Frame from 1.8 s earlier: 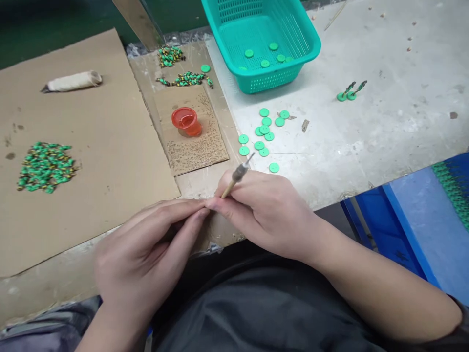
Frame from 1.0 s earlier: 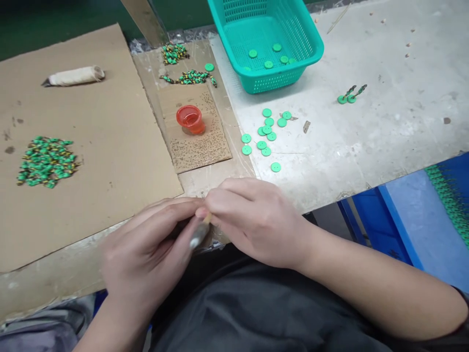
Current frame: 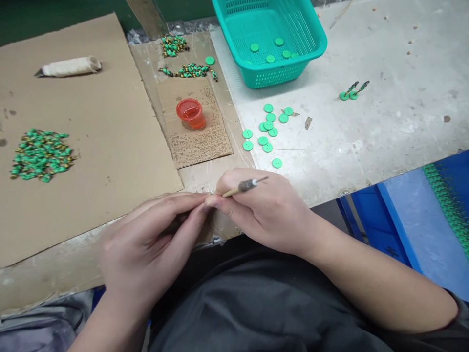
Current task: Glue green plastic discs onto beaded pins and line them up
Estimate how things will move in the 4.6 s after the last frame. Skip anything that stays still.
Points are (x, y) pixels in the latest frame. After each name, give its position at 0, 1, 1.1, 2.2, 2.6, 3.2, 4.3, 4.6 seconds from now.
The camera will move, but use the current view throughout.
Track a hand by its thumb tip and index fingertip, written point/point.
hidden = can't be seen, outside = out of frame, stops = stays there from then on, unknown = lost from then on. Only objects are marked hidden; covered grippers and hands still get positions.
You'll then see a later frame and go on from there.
thin wooden glue brush: (240, 188) (238, 170) (261, 159) (220, 164) (222, 174) (300, 204) (379, 199) (377, 198)
green and gold beaded pin: hidden hidden (212, 198) hidden hidden (187, 248) hidden hidden
green plastic disc: hidden (215, 200) (217, 197) (217, 200) (217, 202) (203, 263) hidden hidden
right hand: (200, 212)/(210, 217) (206, 191)/(214, 202) (217, 180)/(226, 195) (211, 193)/(207, 206) (208, 194)/(204, 202) (257, 216)/(254, 232) (358, 210)/(346, 219) (357, 210)/(348, 219)

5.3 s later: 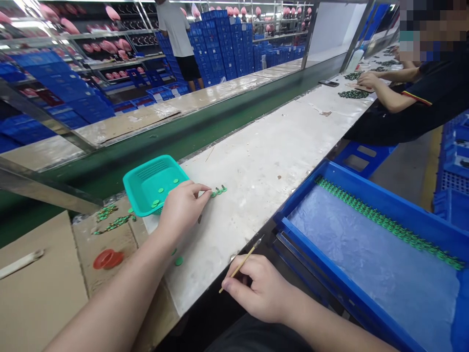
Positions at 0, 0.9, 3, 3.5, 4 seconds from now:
thin wooden glue brush: (241, 264) (204, 251) (84, 251) (83, 251) (56, 280)
green plastic disc: (179, 260) (178, 267) (106, 339) hidden hidden
left hand: (208, 190)/(210, 193) (173, 270)/(183, 267) outside unknown
right hand: (220, 288)/(220, 297) (195, 285)/(178, 250) (60, 277)/(83, 282) (67, 274)/(85, 280) (46, 305)/(71, 305)

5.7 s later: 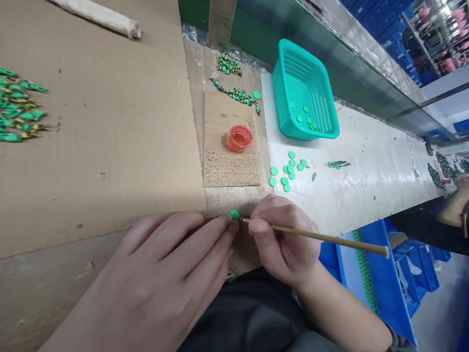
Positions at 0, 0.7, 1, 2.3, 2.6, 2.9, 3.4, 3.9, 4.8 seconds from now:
thin wooden glue brush: (314, 236) (312, 218) (308, 212) (365, 174) (322, 92) (293, 102) (332, 109) (306, 202) (304, 201)
right hand: (251, 227)/(255, 241) (258, 215)/(259, 230) (253, 212)/(259, 226) (307, 176)/(291, 182) (266, 100)/(270, 130) (251, 106)/(255, 137) (268, 113)/(271, 143) (256, 207)/(261, 219) (256, 207)/(259, 218)

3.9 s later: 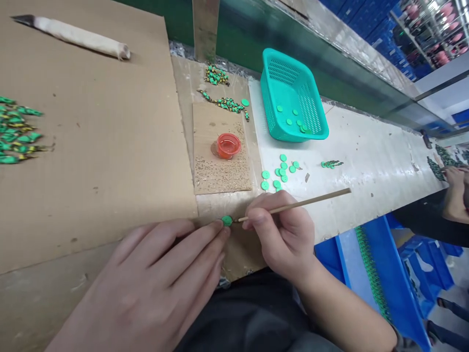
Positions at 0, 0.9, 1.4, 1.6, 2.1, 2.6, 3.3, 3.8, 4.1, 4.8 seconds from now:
thin wooden glue brush: (293, 205) (292, 205) (305, 201) (316, 226) (267, 252) (268, 271) (271, 269) (290, 306) (337, 342) (347, 318)
green plastic disc: (227, 221) (227, 221) (227, 221) (226, 219) (228, 229) (230, 237) (231, 237) hidden hidden hidden
left hand: (208, 269)/(232, 240) (208, 270)/(232, 242) (209, 268)/(232, 239) (211, 260)/(233, 235) (220, 263)/(237, 246) outside outside unknown
right hand: (245, 213)/(250, 224) (244, 212)/(248, 223) (270, 203)/(261, 217) (272, 210)/(259, 214) (239, 237)/(228, 241) (232, 260)/(239, 258) (238, 254)/(240, 258) (236, 284)/(229, 292) unknown

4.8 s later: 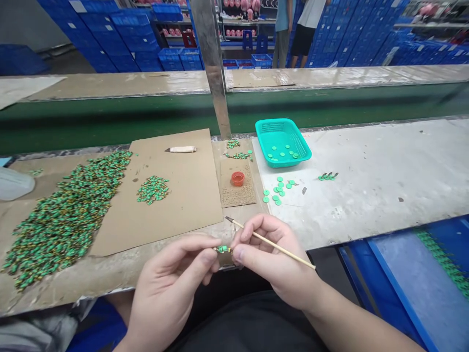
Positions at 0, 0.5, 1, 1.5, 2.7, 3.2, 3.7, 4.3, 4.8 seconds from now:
thin wooden glue brush: (270, 242) (278, 219) (271, 208) (269, 204) (270, 205) (265, 203) (267, 199) (276, 195) (264, 191)
green and gold beaded pin: (223, 249) (223, 233) (238, 228) (242, 225) (251, 232) (251, 231) (250, 230) (248, 228) (247, 227)
left hand: (220, 250)/(220, 248) (219, 231)/(217, 234) (237, 226)/(233, 229) (239, 227)/(241, 226) unknown
right hand: (219, 273)/(244, 242) (271, 219)/(254, 189) (269, 211)/(260, 200) (262, 218)/(259, 225) (250, 224)/(250, 219) (246, 224)/(247, 219) (248, 221)/(257, 226) (249, 221)/(258, 232) (243, 218)/(251, 225)

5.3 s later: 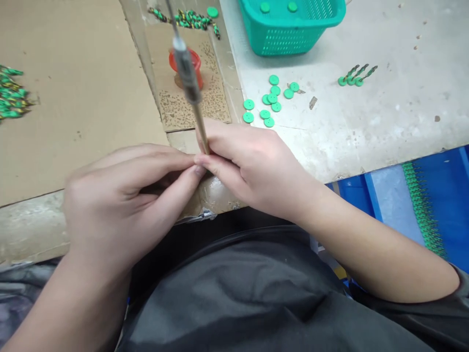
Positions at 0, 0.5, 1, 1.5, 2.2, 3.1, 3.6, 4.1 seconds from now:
thin wooden glue brush: (191, 86) (274, 96) (262, 96) (205, 106) (313, 131) (367, 165) (418, 167) (431, 165)
green plastic disc: (212, 168) (213, 167) (208, 171) (208, 172) (208, 174) (288, 126) (339, 71) (331, 77)
green and gold beaded pin: (209, 166) (209, 167) hidden hidden (198, 165) (288, 111) (342, 60) (338, 69)
left hand: (196, 167)/(204, 168) (203, 169)/(209, 167) (201, 168)/(204, 172) (199, 167)/(202, 174) (195, 158)/(196, 163) (306, 96)/(270, 119) (348, 55)/(329, 66) unknown
right hand: (196, 158)/(195, 170) (209, 154)/(231, 173) (200, 160)/(208, 173) (194, 156)/(201, 172) (258, 154)/(262, 167) (336, 167)/(327, 182) (394, 165)/(380, 177) (411, 160)/(387, 174)

